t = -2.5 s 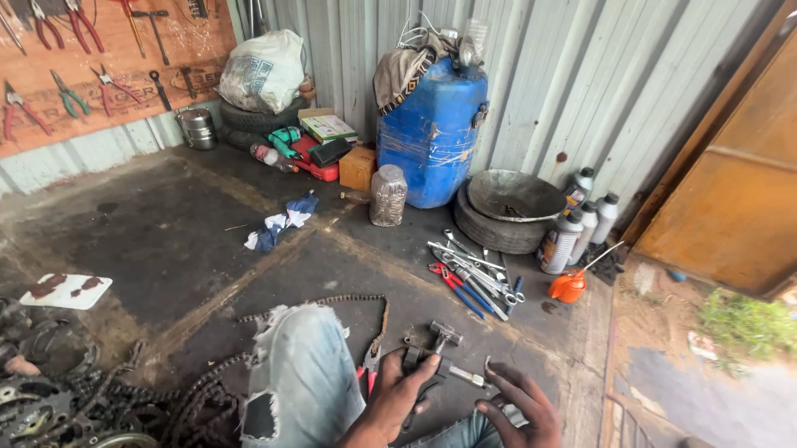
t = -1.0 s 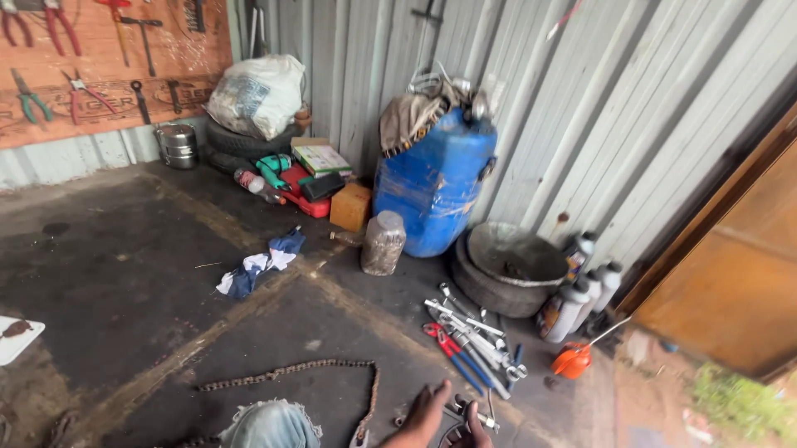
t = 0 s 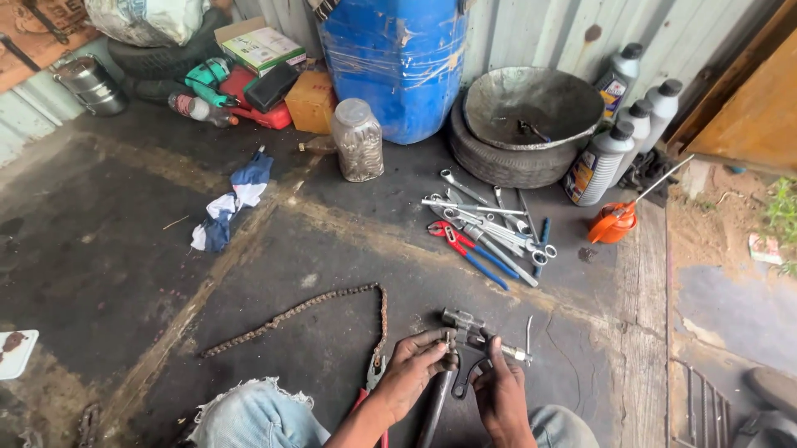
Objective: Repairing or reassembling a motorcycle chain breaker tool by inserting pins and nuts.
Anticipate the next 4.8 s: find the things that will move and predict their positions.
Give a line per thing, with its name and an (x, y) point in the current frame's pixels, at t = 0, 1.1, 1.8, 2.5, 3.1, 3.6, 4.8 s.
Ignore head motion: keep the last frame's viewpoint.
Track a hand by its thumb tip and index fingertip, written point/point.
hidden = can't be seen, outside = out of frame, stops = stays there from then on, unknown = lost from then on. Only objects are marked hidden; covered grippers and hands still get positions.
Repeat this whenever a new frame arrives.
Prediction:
metal chain breaker tool: (481, 347) (483, 368) (477, 372) (478, 375) (479, 349) (473, 355) (465, 357)
short piece of chain links: (451, 347) (434, 348) (439, 372) (442, 368) (440, 350) (446, 360) (435, 347)
left hand: (443, 347)/(455, 338) (436, 345)/(449, 344) (438, 343)/(439, 361) (446, 357)/(444, 366) (441, 354)/(450, 355) (451, 364)/(456, 364) (443, 354)/(446, 349)
right hand: (498, 341)/(486, 358) (463, 361)/(467, 358) (445, 378)/(454, 357) (458, 364)/(470, 354) (472, 359)/(482, 341) (464, 363)/(475, 344) (463, 364)/(468, 348)

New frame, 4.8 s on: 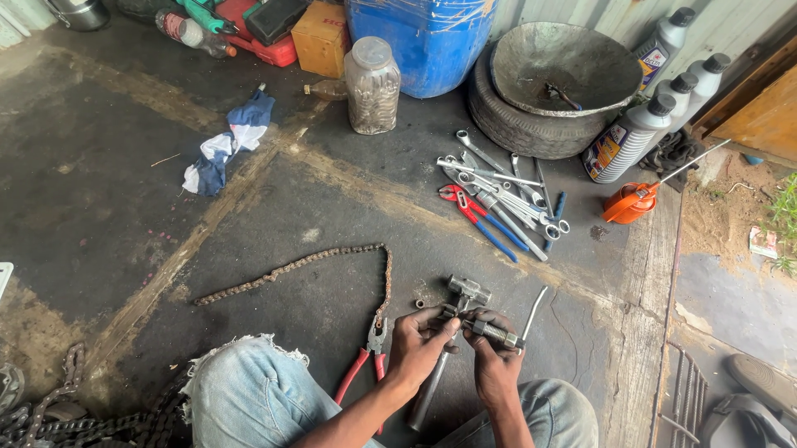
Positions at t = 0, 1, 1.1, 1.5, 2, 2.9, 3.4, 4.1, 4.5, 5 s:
left hand: (457, 323)/(459, 317) (456, 324)/(448, 315) (456, 324)/(451, 316) (460, 327)/(457, 316) (450, 314)/(447, 303) (453, 316)/(454, 318) (453, 317)/(452, 315) (450, 310)/(446, 302) stops

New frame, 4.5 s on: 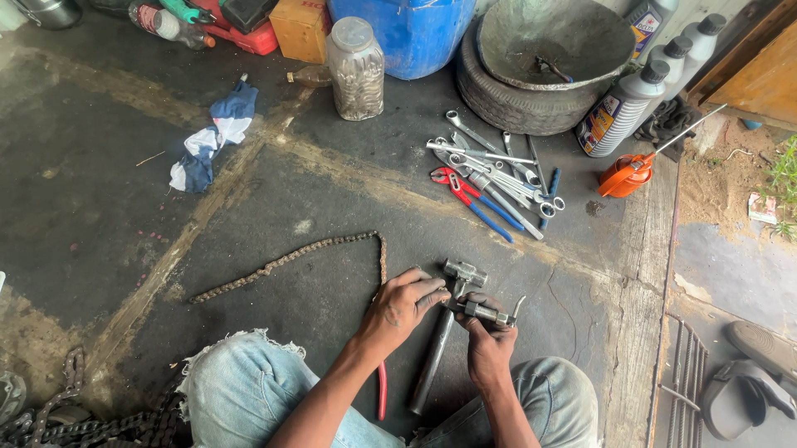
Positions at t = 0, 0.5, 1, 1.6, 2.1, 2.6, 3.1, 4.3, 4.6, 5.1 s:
left hand: (445, 296)/(442, 280) (444, 297)/(439, 283) (447, 300)/(445, 286) (450, 300)/(446, 288) (452, 303)/(445, 291) (451, 323)/(453, 294) (449, 306)/(448, 290) (445, 297)/(445, 291) (447, 297)/(451, 286) (443, 306)/(457, 284)

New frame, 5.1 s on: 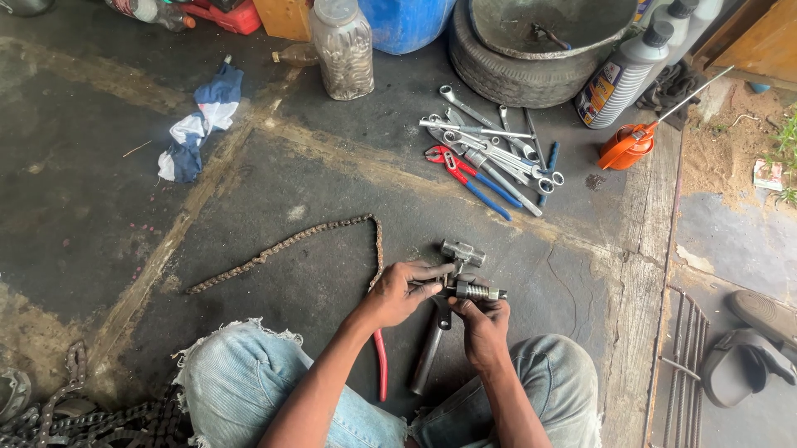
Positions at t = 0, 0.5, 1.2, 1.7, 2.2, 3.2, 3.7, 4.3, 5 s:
metal chain breaker tool: (462, 290) (462, 291) (474, 294) (475, 297) (485, 294) (464, 292) (454, 290) stops
short piece of chain links: (441, 283) (440, 284) (446, 282) (451, 286) (462, 286) (447, 277) (434, 269) (436, 270) (429, 266)
left hand: (440, 288)/(453, 265) (440, 292)/(447, 273) (443, 281)/(451, 270) (448, 283)/(455, 273) (456, 292)/(463, 277) (452, 286)/(451, 275) (443, 278)/(439, 271) (446, 281)/(444, 274) (442, 269)/(449, 271)
right hand: (457, 298)/(460, 280) (456, 301)/(459, 280) (456, 293)/(470, 283) (455, 297)/(470, 288) (471, 288)/(486, 282) (481, 290)/(477, 278) (467, 289)/(466, 281) (469, 289)/(470, 277) (462, 288)/(463, 277)

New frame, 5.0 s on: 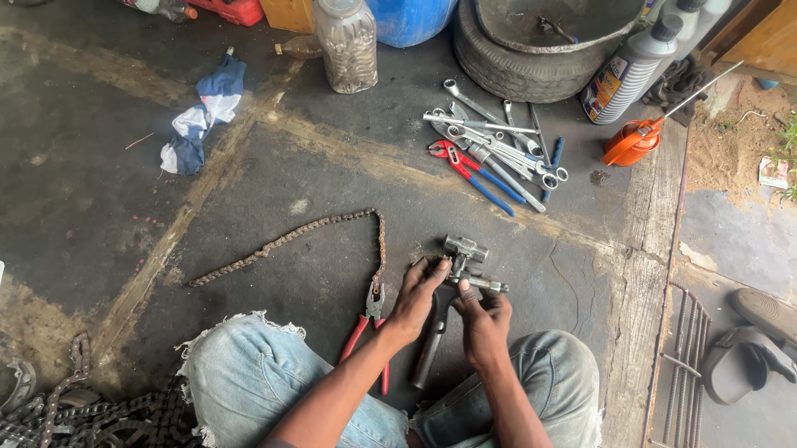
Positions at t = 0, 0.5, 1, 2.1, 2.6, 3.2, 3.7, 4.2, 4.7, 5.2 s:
metal chain breaker tool: (456, 285) (457, 279) (454, 279) (416, 247) (432, 253) stops
short piece of chain links: (432, 261) (427, 262) (435, 260) (396, 229) (415, 238) (417, 238) (418, 240) (415, 238) (423, 243) (418, 238)
left hand: (445, 265)/(452, 267) (445, 266)/(453, 269) (442, 265)/(448, 258) (398, 233)/(405, 229) (416, 242)/(425, 243) (415, 241)/(424, 243) (416, 243)/(427, 245) (415, 242)/(422, 243) (423, 248)/(431, 248) (417, 244)/(423, 243)
right hand: (465, 284)/(466, 273) (470, 284)/(464, 275) (469, 280)/(462, 273) (467, 284)/(460, 292) (492, 268)/(487, 242) (503, 260)/(482, 292) (535, 259)/(484, 253) (499, 263)/(475, 306) (512, 258)/(487, 274) (533, 260)/(471, 258)

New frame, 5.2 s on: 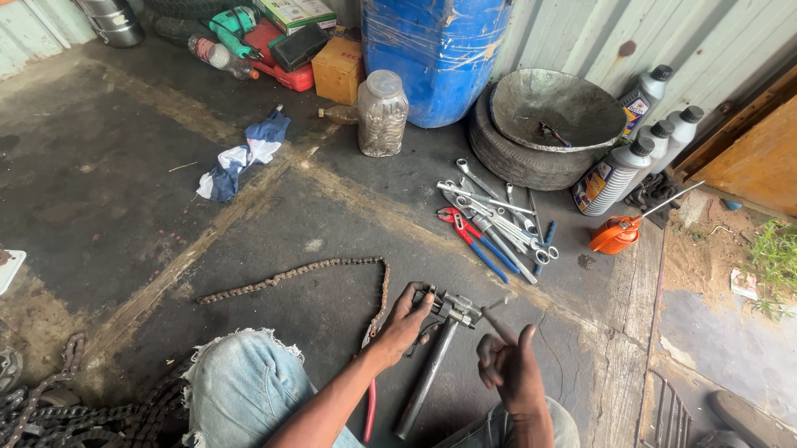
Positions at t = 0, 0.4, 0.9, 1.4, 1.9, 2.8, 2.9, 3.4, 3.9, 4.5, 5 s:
metal chain breaker tool: (445, 309) (446, 316) (442, 315) (427, 297) (437, 292) (428, 296) (427, 296) (433, 301) (428, 296) (442, 307) (435, 309)
short piece of chain links: (431, 291) (438, 299) (435, 298) (416, 281) (427, 279) (415, 280) (415, 280) (425, 290) (419, 284) (435, 295) (431, 295)
left hand: (430, 296)/(434, 297) (442, 311)/(442, 304) (443, 334)/(436, 294) (434, 310)/(413, 275) (442, 314)/(428, 273) (434, 317)/(422, 276) (435, 317)/(422, 277) (437, 323)/(428, 276) (431, 318)/(423, 268) (439, 332)/(435, 280) (421, 296)/(435, 304)
right hand: (531, 326)/(476, 317) (512, 324)/(485, 323) (504, 324)/(479, 327) (506, 316)/(459, 323) (516, 287)/(488, 299) (508, 307)/(450, 327) (516, 308)/(453, 323) (504, 303)/(471, 299) (491, 312)/(447, 340) (501, 305)/(472, 315) (464, 324)/(457, 346)

